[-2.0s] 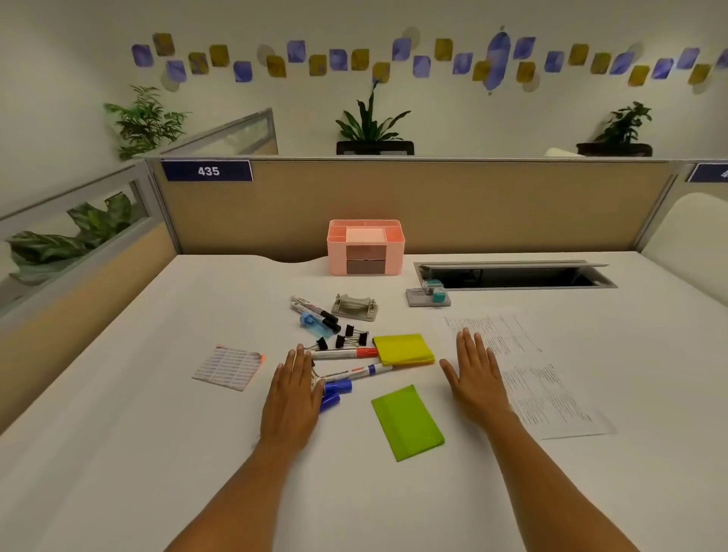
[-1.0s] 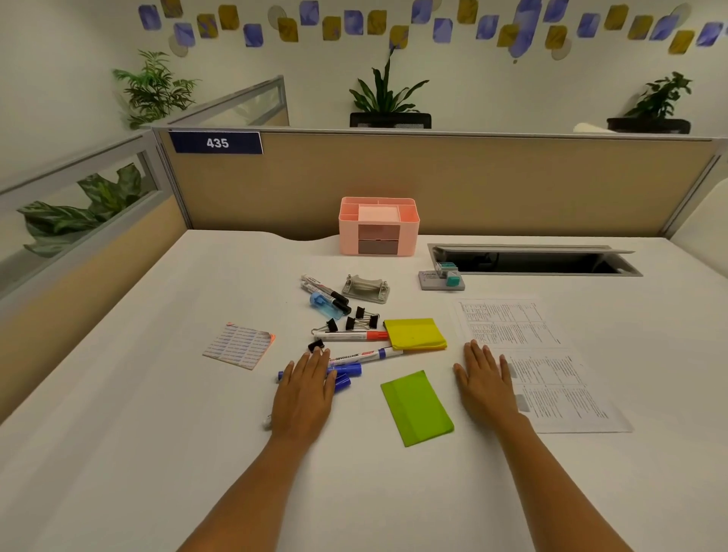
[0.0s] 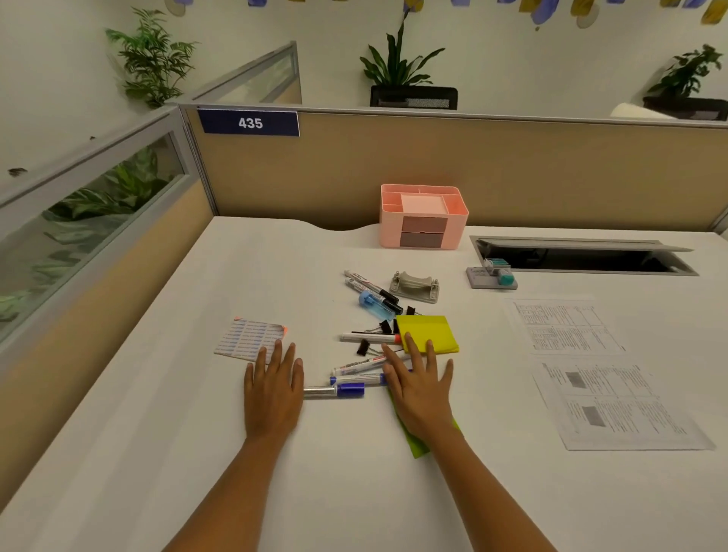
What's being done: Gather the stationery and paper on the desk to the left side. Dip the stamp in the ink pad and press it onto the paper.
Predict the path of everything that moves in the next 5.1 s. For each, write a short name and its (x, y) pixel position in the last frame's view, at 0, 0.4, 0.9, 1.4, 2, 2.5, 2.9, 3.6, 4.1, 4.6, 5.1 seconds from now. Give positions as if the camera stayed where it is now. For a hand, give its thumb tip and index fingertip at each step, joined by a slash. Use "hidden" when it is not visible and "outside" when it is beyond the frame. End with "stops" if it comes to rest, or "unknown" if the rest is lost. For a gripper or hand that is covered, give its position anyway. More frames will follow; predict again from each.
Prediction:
green sticky note pad: (419, 435) (341, 427) (312, 404) (312, 404) (312, 404) (312, 404) (287, 388) (285, 362) stops
yellow sticky note pad: (427, 333) (348, 324) (305, 322) (305, 322) (267, 329) (242, 332) (240, 335) (231, 326) stops
white label sheet: (250, 339) (224, 334) (202, 337) (199, 339) (194, 336) (172, 339) (170, 340) (152, 340) stops
blue-capped whiteboard marker: (322, 392) (276, 397) (260, 403) (259, 396) (251, 396) (244, 393) (238, 387) (235, 367) stops
blue-capped whiteboard marker: (359, 379) (293, 378) (280, 366) (280, 366) (281, 369) (263, 367) (251, 359) (248, 343) (240, 346) stops
slim white marker with blue band: (370, 364) (295, 361) (273, 354) (273, 354) (273, 353) (247, 347) (222, 353) stops
red-capped marker: (371, 338) (299, 334) (268, 334) (268, 334) (295, 341) (272, 338) (266, 320) stops
pair of black-capped markers: (373, 291) (373, 291) (373, 291) (367, 290) (287, 303) (246, 304) stops
light blue correction tape: (375, 305) (345, 293) (327, 285) (327, 285) (251, 307) (203, 309) stops
grey hole punch: (414, 287) (414, 287) (414, 287) (409, 284) (327, 294) (290, 297) stops
black binder clips: (392, 322) (396, 318) (396, 318) (386, 328) (329, 326) (272, 324) (285, 333) (286, 316) (293, 318) stops
left hand: (299, 364)/(289, 351) (253, 348)/(244, 337) (246, 339)/(242, 329) (246, 334)/(245, 326) (245, 331)/(236, 316) (231, 329)/(224, 320) (212, 325)/(207, 318) (216, 334)/(210, 328) (217, 335)/(213, 331) (329, 352)/(328, 348) (436, 364)/(427, 359)
right hand: (391, 369)/(386, 338) (304, 364)/(305, 333) (341, 300)/(348, 284) (381, 290)/(384, 285) (298, 305)/(298, 301) (273, 327)/(266, 312) (266, 426)/(239, 411) (287, 314)/(291, 294) (313, 307)/(315, 292) (506, 336)/(506, 320) (529, 371)/(532, 350)

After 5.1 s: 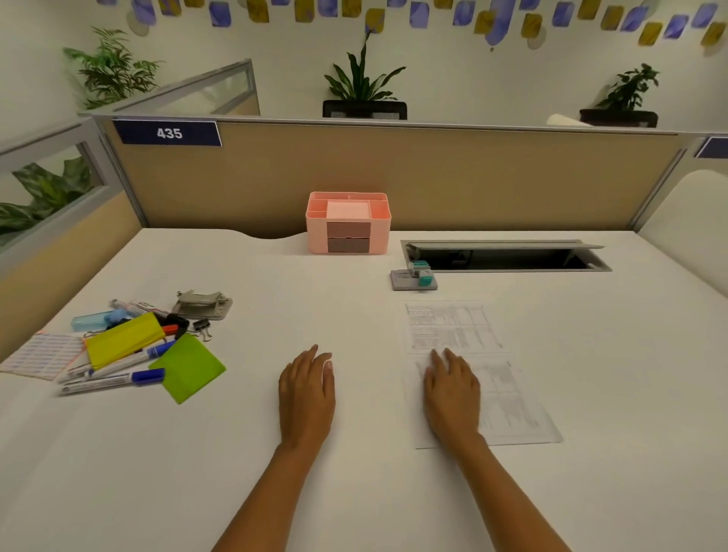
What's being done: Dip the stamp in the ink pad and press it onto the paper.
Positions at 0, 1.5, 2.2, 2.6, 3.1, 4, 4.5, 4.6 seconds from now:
teal and metal stamp: (422, 273) (420, 272) (418, 270) (430, 258) (443, 296) (442, 287) (439, 267) (437, 266)
left hand: (327, 364)/(328, 362) (388, 297)/(383, 285) (389, 292)/(383, 278) (392, 286)/(384, 271) (401, 283)/(387, 265) (394, 284)/(389, 280) stops
right hand: (431, 368)/(437, 347) (416, 273)/(423, 262) (415, 273)/(419, 267) (432, 239)/(429, 238) (410, 282)/(410, 264) (412, 278)/(406, 265) (414, 248)/(408, 247) (415, 244)/(411, 244)

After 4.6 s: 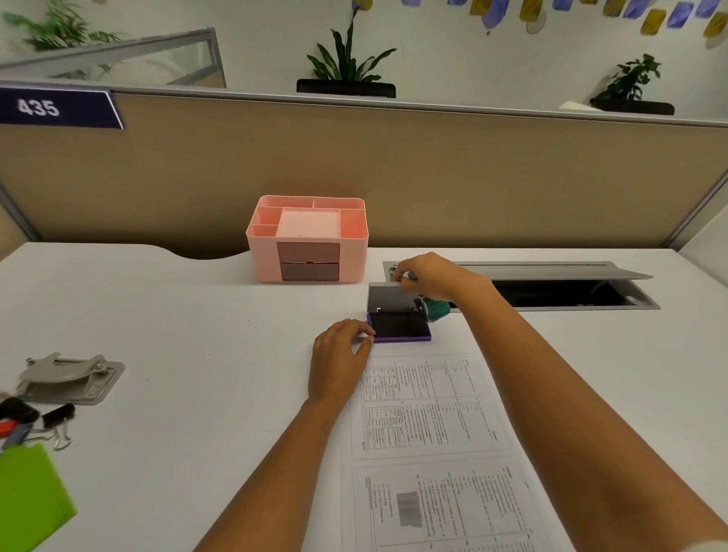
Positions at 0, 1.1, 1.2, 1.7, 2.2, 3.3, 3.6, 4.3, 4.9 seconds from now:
teal and metal stamp: (432, 304) (423, 297) (423, 299) (426, 302) (422, 298) (396, 307) stops
left hand: (371, 336)/(369, 331) (385, 335)/(366, 303) (388, 335)/(368, 303) stops
right hand: (402, 278)/(396, 275) (433, 285)/(445, 277) (435, 287)/(447, 280) (436, 291)/(454, 281) (425, 289)/(443, 272) (390, 307)/(402, 283) (401, 301)/(410, 280) stops

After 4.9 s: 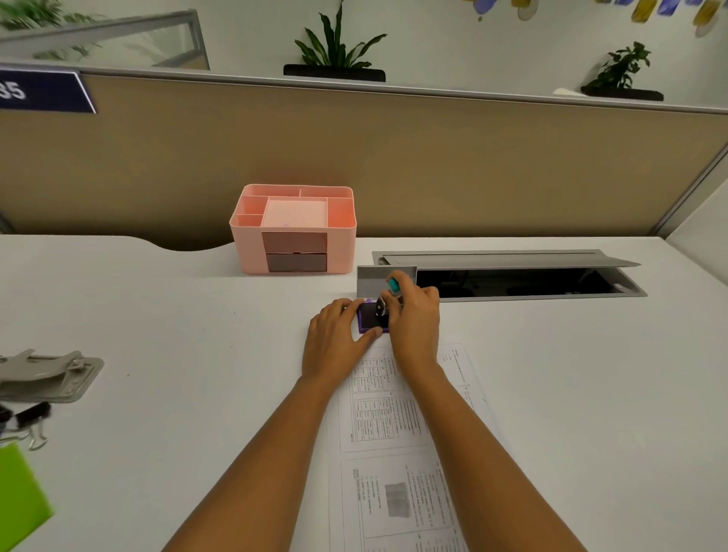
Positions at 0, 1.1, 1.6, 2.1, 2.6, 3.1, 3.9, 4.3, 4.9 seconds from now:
teal and metal stamp: (387, 298) (389, 305) (412, 290) (426, 294) (450, 356) (538, 494) outside outside outside
left hand: (380, 324)/(358, 294) (378, 323)/(358, 295) (379, 324)/(359, 295) (377, 321)/(358, 291) (379, 385)/(365, 355) (397, 507)/(387, 460) outside/(415, 510) stops
right hand: (388, 292)/(394, 272) (392, 305)/(396, 284) (423, 278)/(431, 269) (438, 291)/(425, 304) (468, 353)/(450, 358) (566, 501)/(531, 489) outside outside outside/(552, 545)

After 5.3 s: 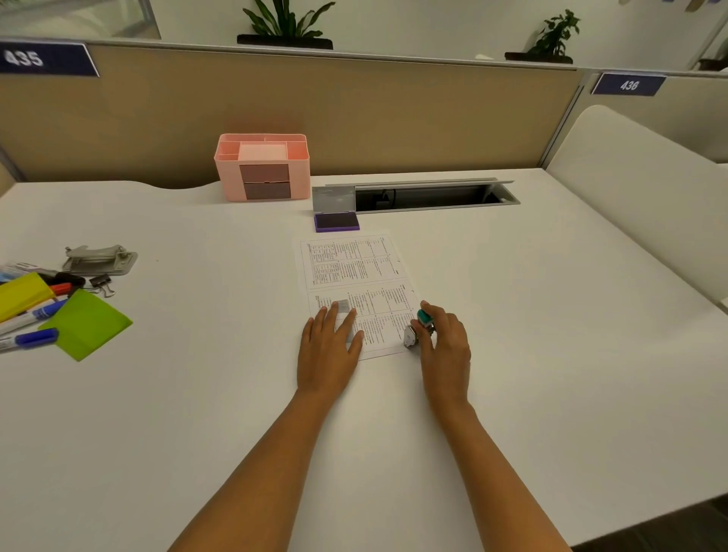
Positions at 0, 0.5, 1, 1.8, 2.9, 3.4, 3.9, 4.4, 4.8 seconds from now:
teal and metal stamp: (417, 328) (416, 326) (424, 333) (449, 299) (375, 216) (361, 201) (361, 202) (360, 202) (347, 217)
left hand: (358, 330)/(350, 303) (358, 330)/(350, 303) (358, 331)/(350, 305) (356, 328)/(350, 302) (330, 239)/(319, 227) (327, 230)/(313, 216) stops
right hand: (417, 324)/(423, 304) (415, 321)/(421, 301) (424, 332)/(432, 314) (459, 295)/(457, 297) (367, 194)/(372, 182) (358, 194)/(355, 174) (351, 196)/(350, 177) (357, 184)/(361, 179) (342, 207)/(350, 202)

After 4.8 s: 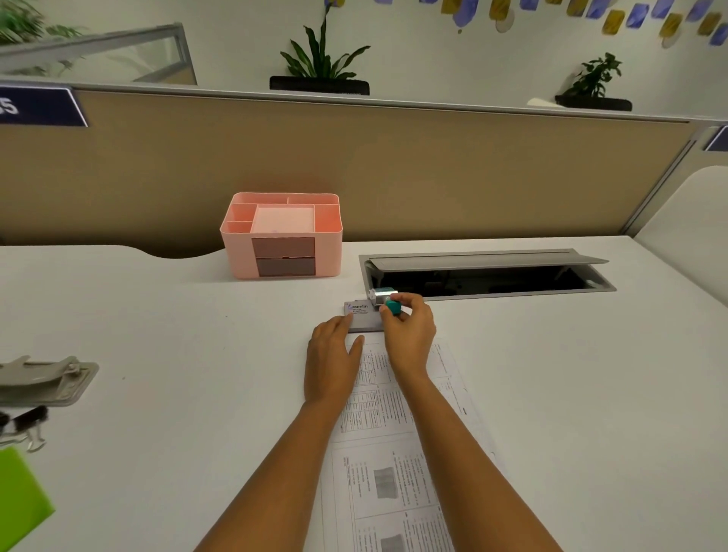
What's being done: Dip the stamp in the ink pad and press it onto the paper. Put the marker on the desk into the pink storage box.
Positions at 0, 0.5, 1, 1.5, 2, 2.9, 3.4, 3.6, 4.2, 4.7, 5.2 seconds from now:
blue-capped whiteboard marker: outside outside outside outside outside outside (138, 170) (185, 184) (218, 217) (179, 225) (179, 225)
blue-capped whiteboard marker: outside outside outside outside outside outside (190, 190) (219, 196) (234, 212) (196, 224) (196, 224)
left hand: (360, 332)/(343, 307) (360, 332)/(344, 307) (332, 344)/(324, 323) (131, 405)/(148, 380) outside outside (134, 156)/(135, 133) (183, 171)/(183, 154) (207, 213)/(216, 200) (74, 319)/(87, 299) outside
right hand: (386, 303)/(396, 294) (383, 319)/(390, 308) (380, 313)/(392, 298) (235, 344)/(246, 328) outside outside (215, 170)/(206, 157) (229, 182)/(226, 163) (235, 215)/(235, 198) (113, 295)/(119, 278) outside

